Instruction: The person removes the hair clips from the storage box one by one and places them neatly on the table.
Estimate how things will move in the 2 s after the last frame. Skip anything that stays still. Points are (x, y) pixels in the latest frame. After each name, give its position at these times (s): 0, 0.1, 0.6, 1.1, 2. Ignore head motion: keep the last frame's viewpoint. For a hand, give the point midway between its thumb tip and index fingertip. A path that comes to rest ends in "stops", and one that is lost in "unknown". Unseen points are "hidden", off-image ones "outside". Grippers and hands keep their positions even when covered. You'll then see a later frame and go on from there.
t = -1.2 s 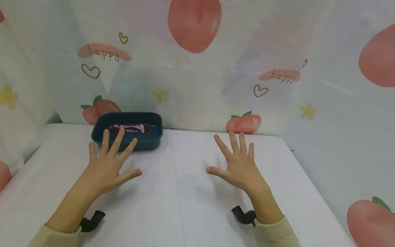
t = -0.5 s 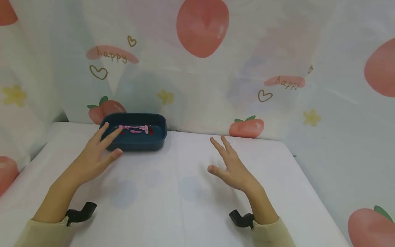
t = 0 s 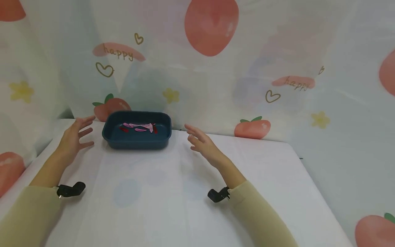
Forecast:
dark blue storage box: (137, 130) (137, 130) (137, 130) (139, 132) (153, 142)
left hand: (97, 117) (97, 116) (113, 118) (119, 124) (129, 132)
right hand: (194, 130) (190, 127) (176, 125) (179, 129) (191, 140)

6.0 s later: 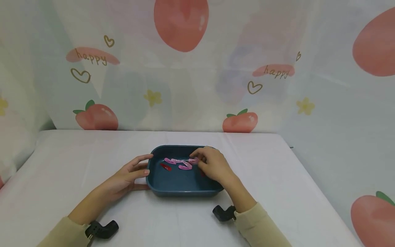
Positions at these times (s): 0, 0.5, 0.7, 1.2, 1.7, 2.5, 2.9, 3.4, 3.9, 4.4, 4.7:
pink hair clip: hidden hidden hidden (211, 147) (225, 144) (228, 147) (228, 152) (226, 160) (226, 166) (227, 170) (227, 170)
right hand: (201, 160) (201, 160) (206, 151) (215, 142) (229, 142) (233, 144) (232, 148) (231, 159) (231, 165) (232, 148) (221, 145)

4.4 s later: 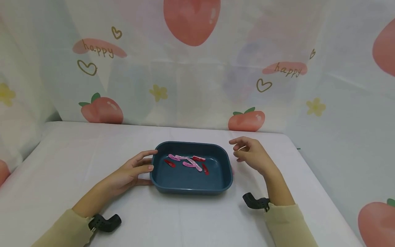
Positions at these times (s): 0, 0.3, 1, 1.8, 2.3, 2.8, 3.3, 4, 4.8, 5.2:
red hair clip: (206, 169) (206, 169) hidden hidden hidden (201, 164) (208, 154) (225, 148) (236, 152) (235, 159)
right hand: (238, 147) (227, 144) (207, 159) (204, 168) (205, 169) (204, 163) (212, 153) (229, 144) (240, 149) (240, 157)

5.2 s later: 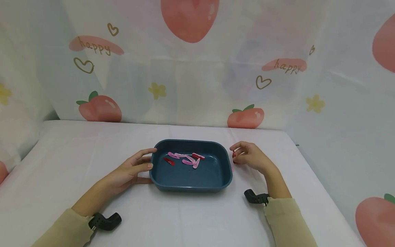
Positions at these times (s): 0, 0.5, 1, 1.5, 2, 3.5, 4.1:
red hair clip: (235, 156) (235, 162) (235, 166) stops
right hand: (239, 154) (239, 159) (241, 157) (238, 144) (215, 142) (198, 164) (202, 162)

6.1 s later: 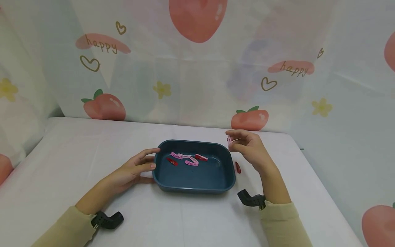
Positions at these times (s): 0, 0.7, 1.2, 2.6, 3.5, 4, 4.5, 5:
pink hair clip: (230, 143) (236, 145) (237, 152) (242, 166) stops
right hand: (235, 139) (241, 141) (242, 150) (240, 143) (207, 153) (205, 156) (204, 159) (204, 165)

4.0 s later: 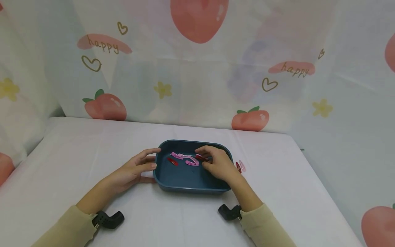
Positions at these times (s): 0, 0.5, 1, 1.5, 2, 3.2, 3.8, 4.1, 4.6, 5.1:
red hair clip: (201, 158) (200, 159) (200, 162) (200, 164) (201, 159) (233, 153) (243, 153) (245, 153) (246, 157) (248, 163)
right hand: (206, 156) (205, 159) (204, 165) (203, 163) (204, 158) (237, 146) (246, 146) (248, 147) (250, 150) (251, 155)

